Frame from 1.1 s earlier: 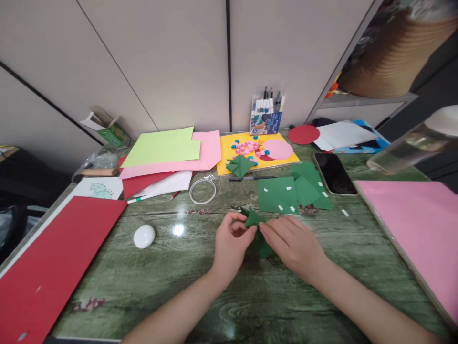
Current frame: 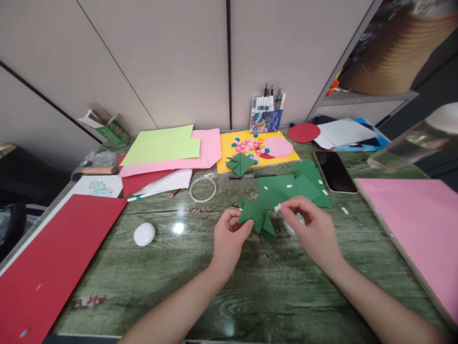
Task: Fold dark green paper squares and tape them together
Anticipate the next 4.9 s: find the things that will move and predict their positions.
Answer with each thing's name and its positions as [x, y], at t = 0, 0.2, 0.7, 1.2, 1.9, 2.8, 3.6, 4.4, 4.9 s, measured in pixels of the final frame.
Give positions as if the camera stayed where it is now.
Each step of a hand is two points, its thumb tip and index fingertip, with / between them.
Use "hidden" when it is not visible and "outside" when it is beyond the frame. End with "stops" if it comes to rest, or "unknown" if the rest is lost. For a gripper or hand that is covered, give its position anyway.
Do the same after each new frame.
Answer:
folded dark green paper assembly: [256, 217] [253, 215] [245, 208] [248, 219] [246, 220] [246, 222] [246, 220] [246, 209] [256, 214]
small white tape backing scrap: [278, 207] [293, 192] [278, 198] stops
left hand: [252, 220]/[243, 220] [249, 218]/[242, 217] [241, 215]/[235, 216] [248, 217]/[250, 214] [252, 224]/[251, 223] [253, 225]/[252, 226] [251, 222]/[249, 223] [251, 219]/[249, 213] [260, 224]/[258, 212]
right hand: [282, 210]/[281, 214] [296, 193]/[297, 199] [269, 227]/[272, 220] [277, 222]/[272, 220] [270, 233]/[264, 231] [266, 237]/[259, 232] [262, 236]/[255, 231] [263, 233]/[254, 226] [270, 216]/[269, 206]

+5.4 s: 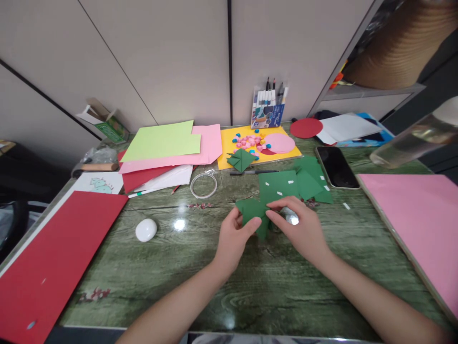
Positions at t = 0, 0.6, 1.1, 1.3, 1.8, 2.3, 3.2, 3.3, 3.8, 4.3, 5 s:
folded dark green paper assembly: [254, 214] [252, 216] [254, 219] [258, 222] [258, 211] [256, 213] [258, 215] [254, 212] [250, 219] [251, 213] [266, 210]
left hand: [261, 220]/[256, 207] [258, 217]/[252, 209] [255, 214]/[256, 209] [257, 217]/[259, 212] [263, 222]/[261, 210] [264, 223]/[260, 212] [263, 224]/[260, 213] [261, 222]/[258, 215] [249, 214]/[251, 225] [246, 209]/[248, 225] [253, 223]/[256, 201]
right hand: [269, 213]/[269, 209] [268, 215]/[267, 211] [261, 224]/[261, 204] [258, 228]/[260, 204] [263, 219]/[269, 209] [271, 209]/[271, 209] [269, 215]/[276, 218] [268, 217]/[274, 221] [264, 224]/[272, 229] [268, 215]/[272, 215] [269, 208]/[264, 199]

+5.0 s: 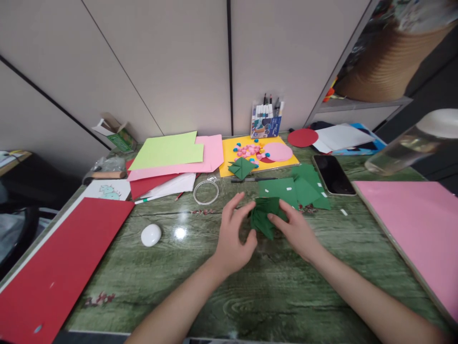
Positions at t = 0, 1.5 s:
folded dark green paper assembly: [266, 215] [262, 224]

